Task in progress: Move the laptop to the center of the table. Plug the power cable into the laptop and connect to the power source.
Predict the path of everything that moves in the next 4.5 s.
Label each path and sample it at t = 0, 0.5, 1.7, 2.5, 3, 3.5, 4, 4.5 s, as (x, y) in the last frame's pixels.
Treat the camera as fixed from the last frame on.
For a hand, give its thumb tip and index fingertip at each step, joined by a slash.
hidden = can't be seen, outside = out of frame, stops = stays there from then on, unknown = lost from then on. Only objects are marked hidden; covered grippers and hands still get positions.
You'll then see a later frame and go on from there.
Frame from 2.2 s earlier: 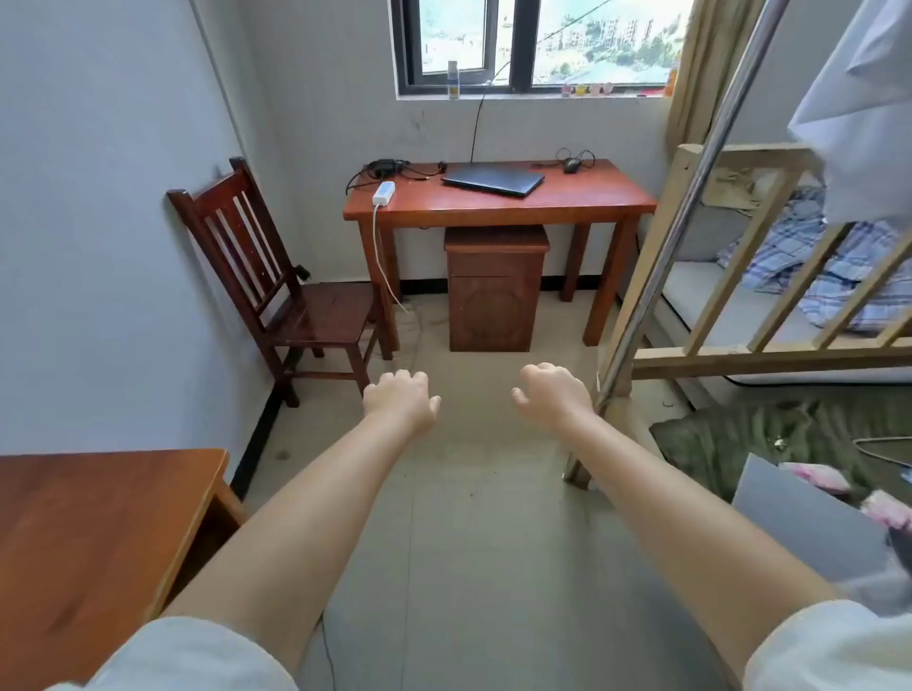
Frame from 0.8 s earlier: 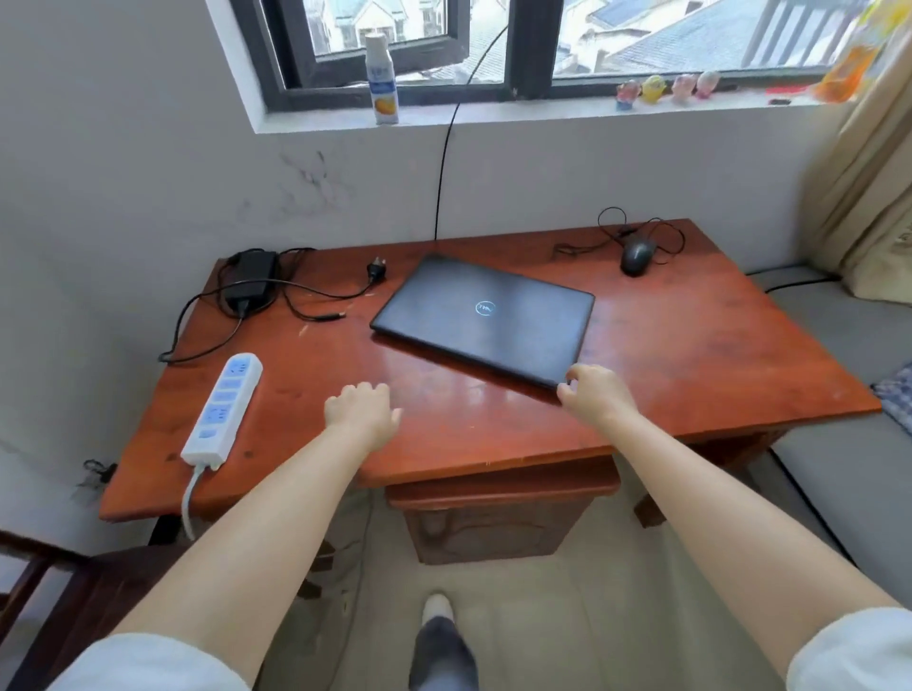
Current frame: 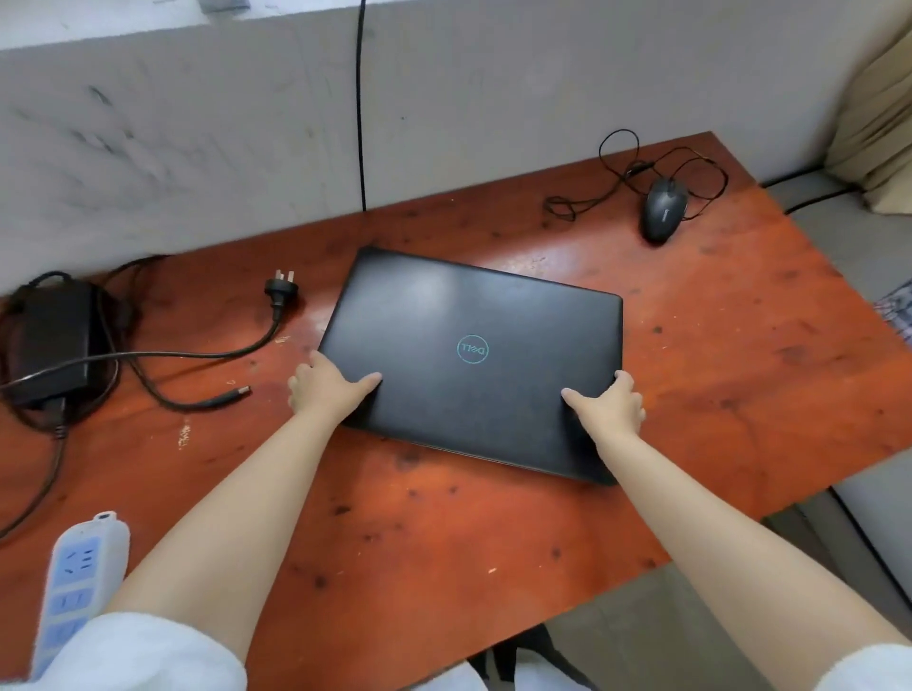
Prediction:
black Dell laptop: (473, 356) (486, 375) (496, 410) (488, 409) stops
black charging cable with barrel connector: (221, 400) (221, 400) (221, 400) (221, 400) (221, 400) (215, 398) (282, 391) (290, 389)
black power cord with three-pin plug: (281, 292) (281, 292) (281, 292) (281, 292) (244, 388) (257, 497) stops
left hand: (375, 374)/(314, 363) (396, 433)/(333, 446) (371, 508)/(318, 516) (179, 366)/(183, 352) (126, 436)/(142, 433) (181, 405)/(197, 383) (253, 389)/(257, 394) (261, 385)/(265, 386)
right hand: (563, 390)/(618, 374) (592, 374)/(626, 347) (505, 411)/(500, 385) (324, 396)/(342, 365) (326, 395)/(342, 364) (349, 389)/(343, 366) (341, 386)/(349, 357) (337, 387)/(352, 367)

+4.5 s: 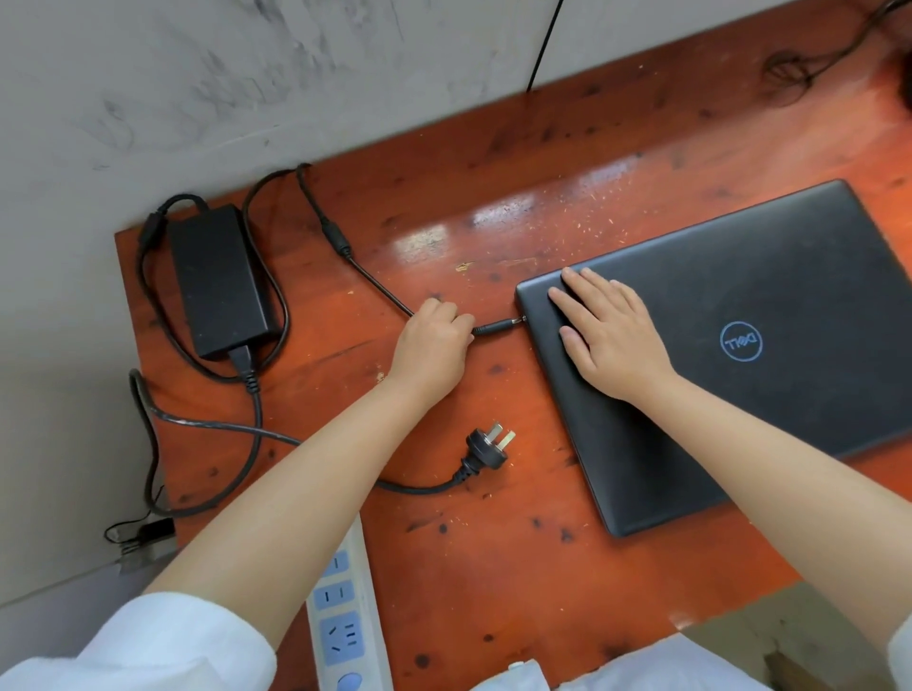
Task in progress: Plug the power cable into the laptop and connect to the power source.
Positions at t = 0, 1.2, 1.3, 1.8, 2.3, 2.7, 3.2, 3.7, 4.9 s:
black power cord with three-pin plug: (484, 450) (484, 450) (484, 450) (484, 450) (484, 450) (484, 450) (484, 450) (487, 451) (278, 559)
left hand: (463, 325)/(459, 325) (456, 332)/(457, 325) (460, 331)/(459, 323) (460, 327)/(460, 316) (458, 328)/(457, 317) (467, 321)/(466, 312) (461, 331)/(459, 333) (482, 447)/(459, 434) (266, 547)/(271, 517)
right hand: (565, 326)/(558, 299) (567, 329)/(559, 295) (566, 327)/(559, 294) (567, 328)/(559, 296) (567, 329)/(560, 294) (567, 331)/(561, 296) (564, 326)/(558, 299) (565, 330)/(557, 292) (437, 509)/(429, 470)

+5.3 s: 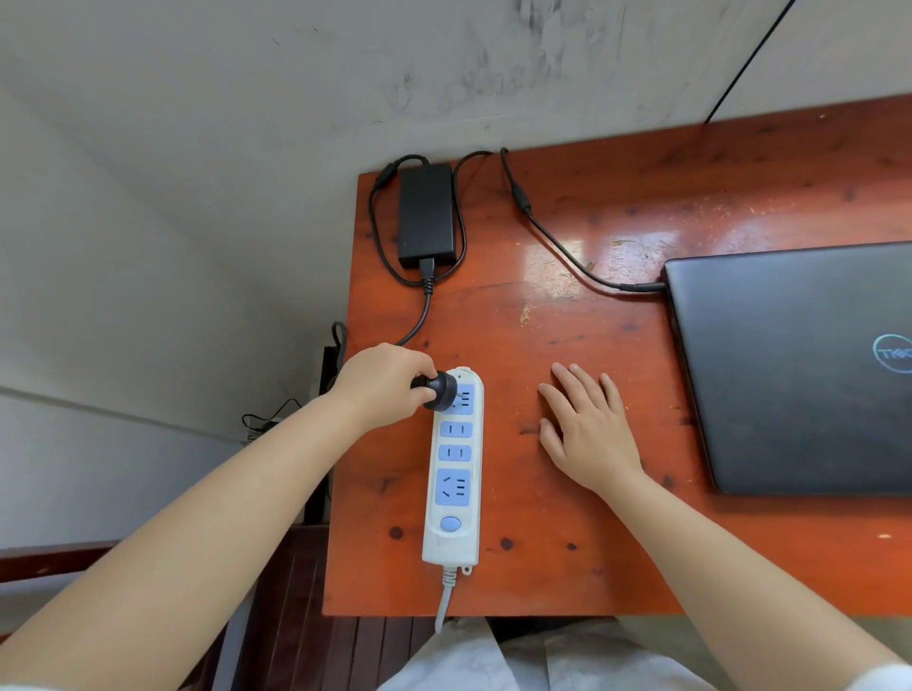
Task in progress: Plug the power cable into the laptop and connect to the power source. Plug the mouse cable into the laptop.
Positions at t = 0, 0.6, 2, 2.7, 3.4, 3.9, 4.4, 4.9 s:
black power cord with three-pin plug: (440, 390) (451, 392) (464, 397) (449, 393) (434, 389) stops
left hand: (431, 383)/(434, 370) (441, 379)/(436, 378) (462, 392)/(456, 381) (469, 378)/(450, 365) outside outside outside outside
right hand: (547, 424)/(549, 403) (546, 422)/(548, 404) (546, 419)/(548, 400) (569, 390)/(561, 351) outside outside outside outside

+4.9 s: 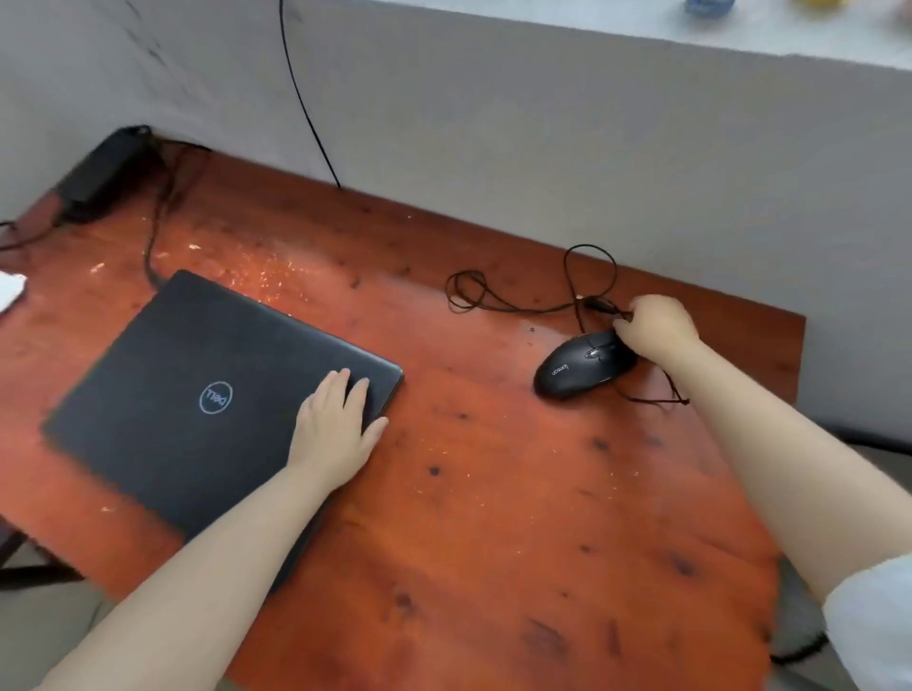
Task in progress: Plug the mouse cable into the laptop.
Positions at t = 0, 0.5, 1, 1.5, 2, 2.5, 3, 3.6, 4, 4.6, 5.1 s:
black wired mouse: (581, 365) (498, 483) (475, 512) (469, 496) (469, 496) (469, 496) (469, 496) (469, 496) (469, 496) (412, 551) (371, 589)
thin black mouse cable with USB plug: (603, 305) (481, 458) (429, 432) (404, 418) (411, 417) (397, 416) (392, 417) (385, 415) (392, 422) stops
left hand: (381, 415)/(359, 374) (363, 430)/(352, 390) (311, 454)/(309, 415) (311, 453)/(309, 415) (312, 453)/(310, 415) (312, 453)/(310, 415) (311, 454)/(309, 414) (312, 454)/(309, 414) (312, 453)/(309, 415) (313, 463)/(314, 417) (151, 554)/(171, 509)
right hand: (625, 320)/(632, 321) (523, 442)/(517, 446) (425, 441)/(441, 448) (414, 419)/(410, 420) (412, 418)/(420, 398) (402, 419)/(407, 411) (397, 418)/(407, 409) (389, 420)/(403, 416) (416, 434)/(432, 426) (387, 560)/(415, 513) (311, 594)/(350, 555)

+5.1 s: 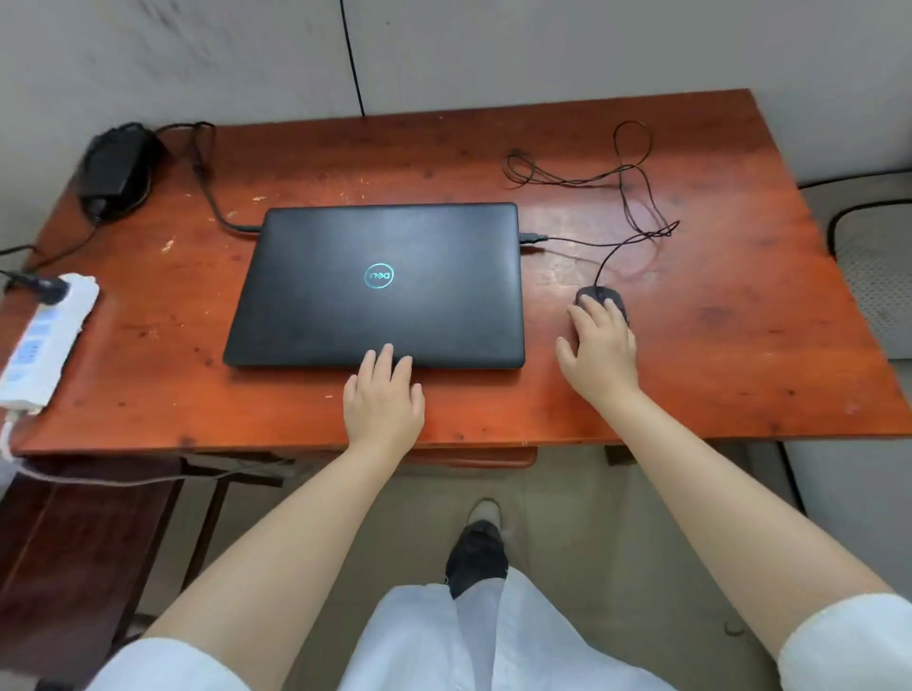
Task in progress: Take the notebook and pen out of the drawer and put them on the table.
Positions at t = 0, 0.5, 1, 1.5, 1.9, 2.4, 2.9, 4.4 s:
red-brown wooden drawer: hidden (415, 453) (415, 453) (418, 443) (415, 453) (408, 509) (403, 535) (398, 546)
gray ring-bound notebook: hidden hidden hidden hidden hidden (380, 485) (380, 485) (395, 502)
left hand: (412, 383)/(402, 355) (288, 518)/(277, 499) (307, 503)/(298, 481) (347, 451)/(297, 441) (342, 460)/(296, 450) (336, 509)/(292, 491) (352, 539)/(351, 524) (388, 501)/(358, 455)
right hand: (561, 338)/(571, 307) (480, 520)/(478, 491) (447, 510)/(463, 484) (469, 453)/(519, 451) (468, 464)/(512, 458) (452, 512)/(490, 500) (429, 550)/(448, 552) (443, 504)/(457, 485)

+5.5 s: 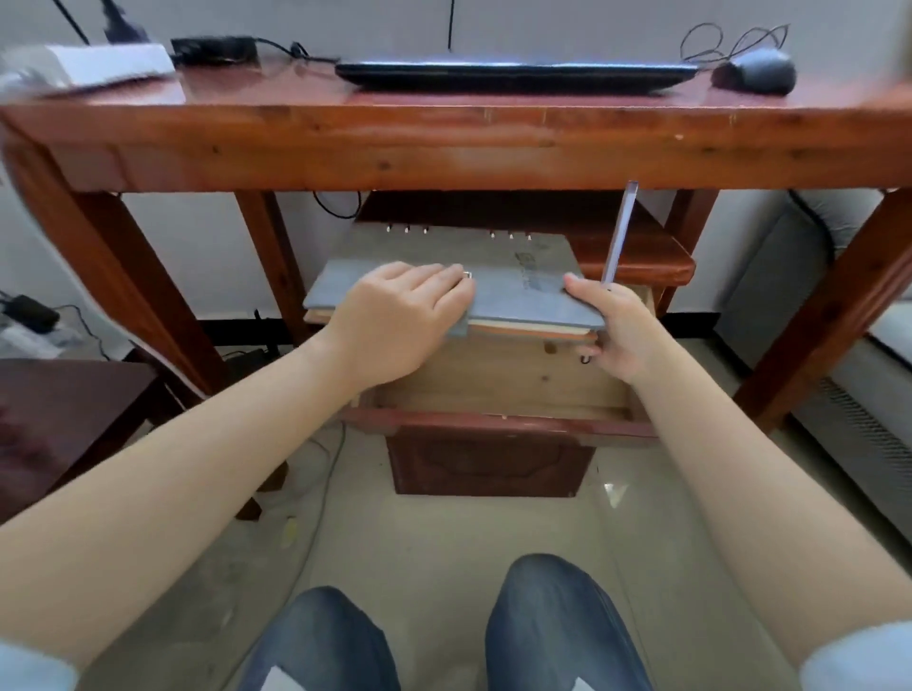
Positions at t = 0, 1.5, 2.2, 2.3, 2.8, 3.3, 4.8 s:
red-brown wooden drawer: (499, 426) (513, 360) (510, 334) (509, 332) (507, 312) (499, 314) hidden
gray ring-bound notebook: (456, 279) (487, 235) (485, 231) (486, 232) (485, 233) (484, 233) outside
silver pen: (614, 259) (503, 425) (445, 391) (461, 396) (491, 358) (588, 282) (309, 28)
left hand: (429, 318)/(442, 301) (448, 261)/(460, 236) (435, 246)/(454, 236) (436, 246)/(455, 238) (436, 245)/(455, 236) (440, 259)/(453, 247) (179, 51)/(149, 81)
right hand: (558, 280)/(552, 296) (536, 440)/(513, 384) (464, 367)/(429, 334) (485, 383)/(453, 346) (496, 359)/(485, 334) (544, 276)/(543, 289) (298, 54)/(308, 46)

